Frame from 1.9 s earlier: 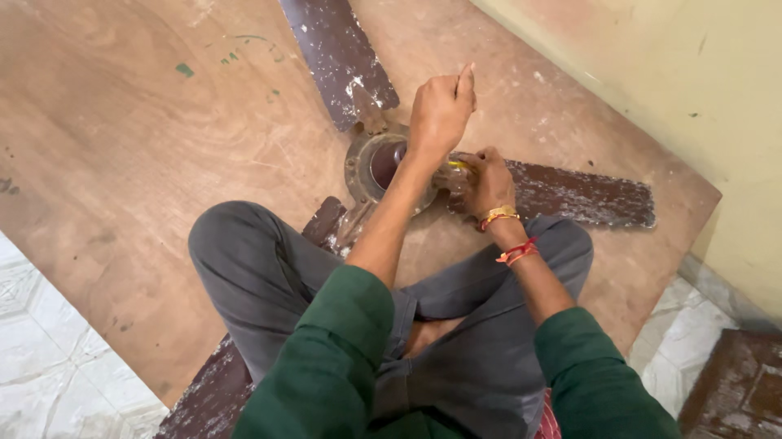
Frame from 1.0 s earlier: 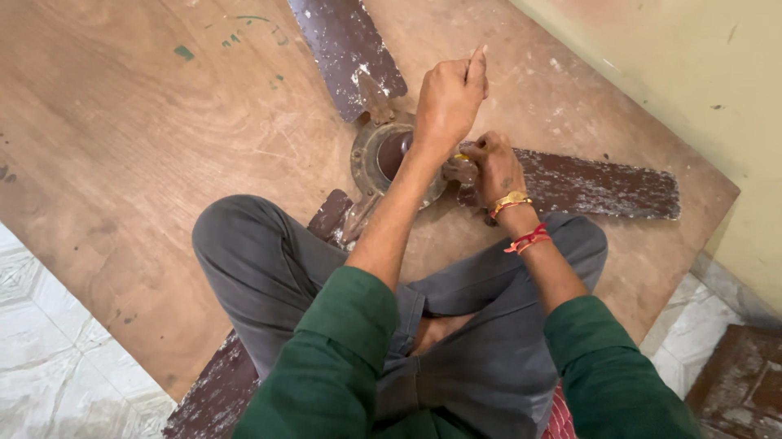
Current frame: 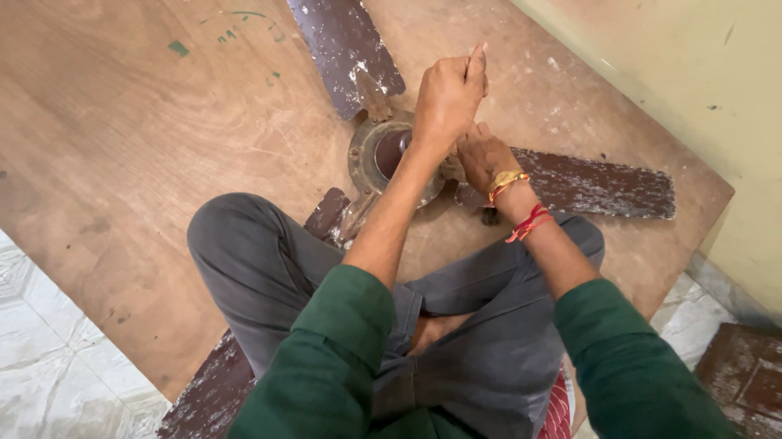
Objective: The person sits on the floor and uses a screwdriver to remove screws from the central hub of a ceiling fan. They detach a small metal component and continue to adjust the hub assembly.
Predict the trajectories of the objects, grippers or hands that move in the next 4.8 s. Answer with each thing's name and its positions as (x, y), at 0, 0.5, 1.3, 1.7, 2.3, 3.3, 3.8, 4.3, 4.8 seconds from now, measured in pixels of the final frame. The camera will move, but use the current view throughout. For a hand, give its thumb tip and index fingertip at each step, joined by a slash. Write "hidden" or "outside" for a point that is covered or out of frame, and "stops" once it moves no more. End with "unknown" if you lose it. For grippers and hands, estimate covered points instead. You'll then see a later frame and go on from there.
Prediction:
right hand: (474, 159)/(467, 150) (470, 143)/(464, 142) (474, 149)/(467, 141) (470, 148)/(467, 139) (476, 166)/(472, 144) (476, 159)/(474, 147) (478, 158)/(471, 138) (470, 155)/(469, 154) (472, 163)/(473, 146)

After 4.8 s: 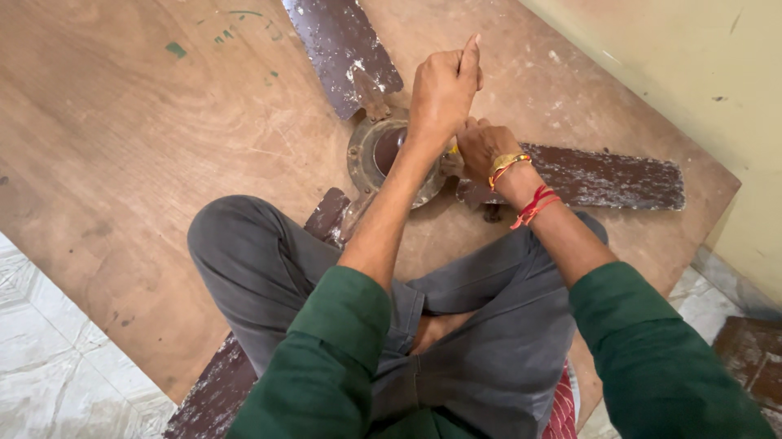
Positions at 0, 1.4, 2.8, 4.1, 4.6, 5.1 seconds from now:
left hand: (477, 39)/(473, 87) (475, 37)/(473, 82) (476, 35)/(472, 84) (477, 36)/(472, 81) (474, 27)/(471, 71) (474, 22)/(472, 66)
right hand: (470, 157)/(471, 140) (468, 155)/(469, 140) (471, 152)/(461, 146) (472, 152)/(469, 132) (467, 134)/(466, 131) (471, 135)/(469, 129)

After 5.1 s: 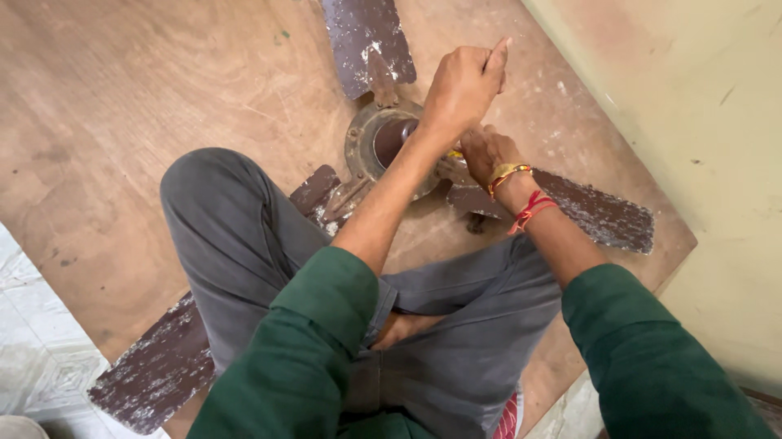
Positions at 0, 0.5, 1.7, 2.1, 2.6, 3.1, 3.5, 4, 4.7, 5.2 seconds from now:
yellow screwdriver: (457, 154) (457, 155) hidden hidden hidden (456, 152) (471, 154) (467, 240) (459, 244) (519, 210)
metal shackle clamp with black rubber roller: (475, 223) (475, 223) (475, 223) (475, 223) (475, 223) (475, 223) (475, 223) (468, 221) (459, 218) (485, 170)
left hand: (507, 43)/(493, 85) (507, 41)/(493, 84) (504, 37)/(490, 78) (506, 31)/(491, 74) (502, 35)/(491, 76) (499, 34)/(491, 77) (500, 32)/(488, 76) (505, 33)/(493, 79) (503, 32)/(491, 77) (450, 47)/(444, 48)
right hand: (470, 152)/(469, 147) (470, 150)/(469, 146) (462, 147)/(456, 146) (465, 150)/(460, 144) (471, 153)/(468, 146) (465, 150)/(462, 148) (479, 170)/(494, 154) (469, 221)/(470, 219) (465, 231)/(461, 223) (501, 189)/(505, 162)

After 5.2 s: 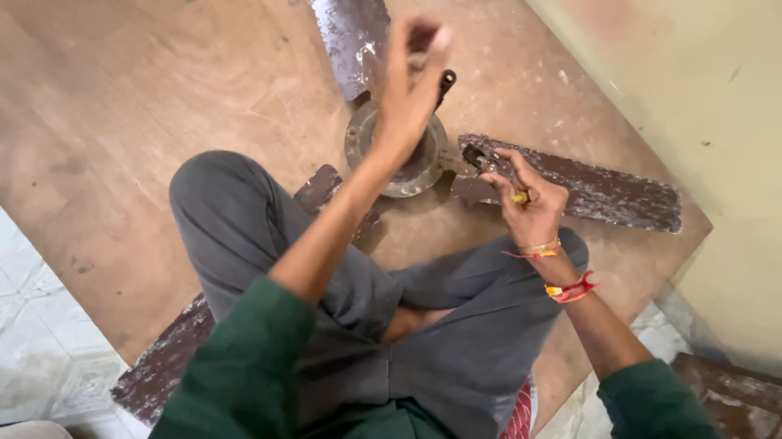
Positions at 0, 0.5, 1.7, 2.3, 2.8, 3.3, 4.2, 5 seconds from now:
yellow screwdriver: (520, 198) (460, 244) (442, 211) (459, 194) (454, 192) (452, 195) (448, 217) (442, 245)
metal shackle clamp with black rubber roller: (481, 160) (439, 204) (408, 196) (418, 191) (410, 214) stops
left hand: (441, 40)/(438, 40) (427, 183)/(440, 181) (389, 184)/(393, 178) (404, 194)/(408, 182) (391, 185)/(424, 204) stops
right hand: (502, 178)/(504, 150) (437, 230)/(444, 202) (409, 225)/(418, 208) (429, 204)/(432, 196) (427, 207)/(426, 198) (425, 199)/(421, 198) (423, 219)/(429, 198) (425, 223)/(427, 200)

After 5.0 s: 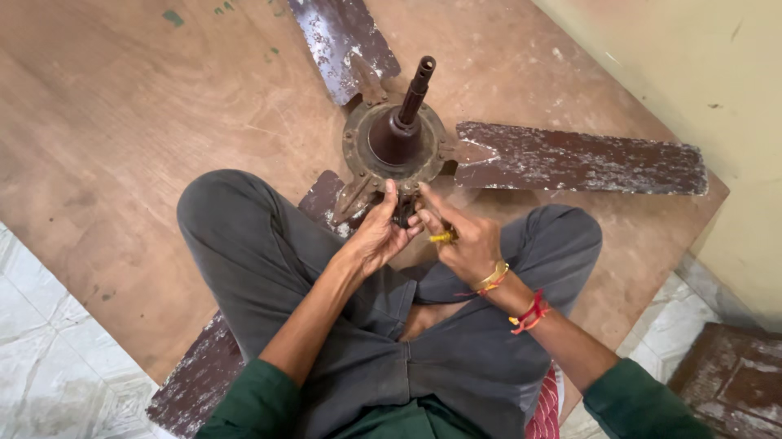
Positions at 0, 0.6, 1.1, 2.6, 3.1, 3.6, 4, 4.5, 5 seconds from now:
yellow screwdriver: (444, 237) (443, 252) (451, 237) (461, 189) (450, 194) (415, 197) (426, 198) (429, 191) (439, 187)
metal shackle clamp with black rubber roller: (404, 210) (402, 210) (404, 211) (404, 208) (392, 202) (389, 201) (399, 204) (405, 199) (415, 194)
thin metal bolt: hidden hidden hidden (409, 193) (400, 190) (391, 188) (396, 187) (403, 185) (394, 177)
left hand: (387, 182)/(418, 201) (385, 182)/(417, 201) (386, 181)/(417, 202) (384, 182)/(419, 199) (372, 179)/(397, 183) (369, 180)/(389, 179) (387, 182)/(401, 192) (402, 191)/(403, 175) (380, 179)/(382, 169)
right hand: (425, 217)/(423, 193) (422, 226)/(414, 213) (430, 218)/(430, 210) (425, 198)/(426, 187) (428, 199)/(424, 205) (397, 204)/(397, 198) (407, 204)/(405, 201) (413, 199)/(411, 195) (424, 193)/(426, 194)

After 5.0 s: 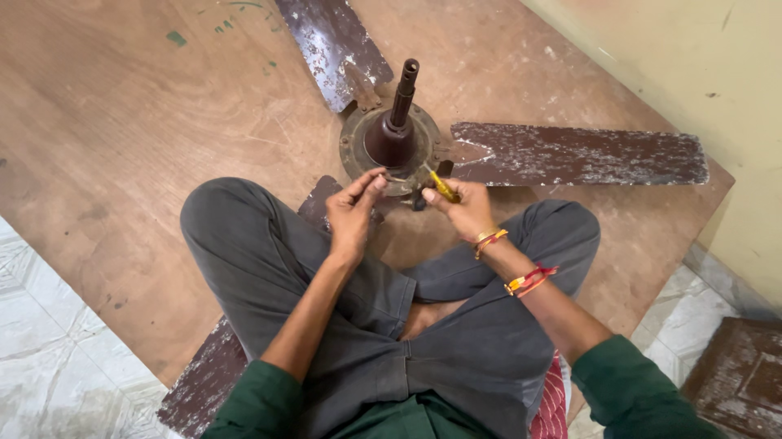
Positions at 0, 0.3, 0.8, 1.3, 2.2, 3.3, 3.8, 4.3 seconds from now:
yellow screwdriver: (442, 187) (455, 158) (454, 138) (456, 140) (431, 161) (454, 21) (449, 25) (448, 27)
metal shackle clamp with black rubber roller: (418, 195) (427, 168) (424, 145) (424, 140) (357, 120) (422, 18) (423, 27) (419, 30)
thin metal bolt: (395, 179) (367, 136) (386, 40) hidden hidden hidden hidden hidden
left hand: (381, 182)/(383, 172) (352, 139)/(349, 125) (369, 34)/(369, 16) (351, 153)/(358, 159) (378, 118)/(360, 111) (432, 22)/(397, 16) (421, 37)/(394, 38) (357, 122)/(367, 117)
right hand: (427, 193)/(429, 194) (436, 164)/(438, 169) (435, 142)/(435, 136) (437, 146)/(437, 157) (409, 164)/(405, 160) (429, 44)/(430, 46) (429, 49)/(426, 43) (423, 50)/(421, 41)

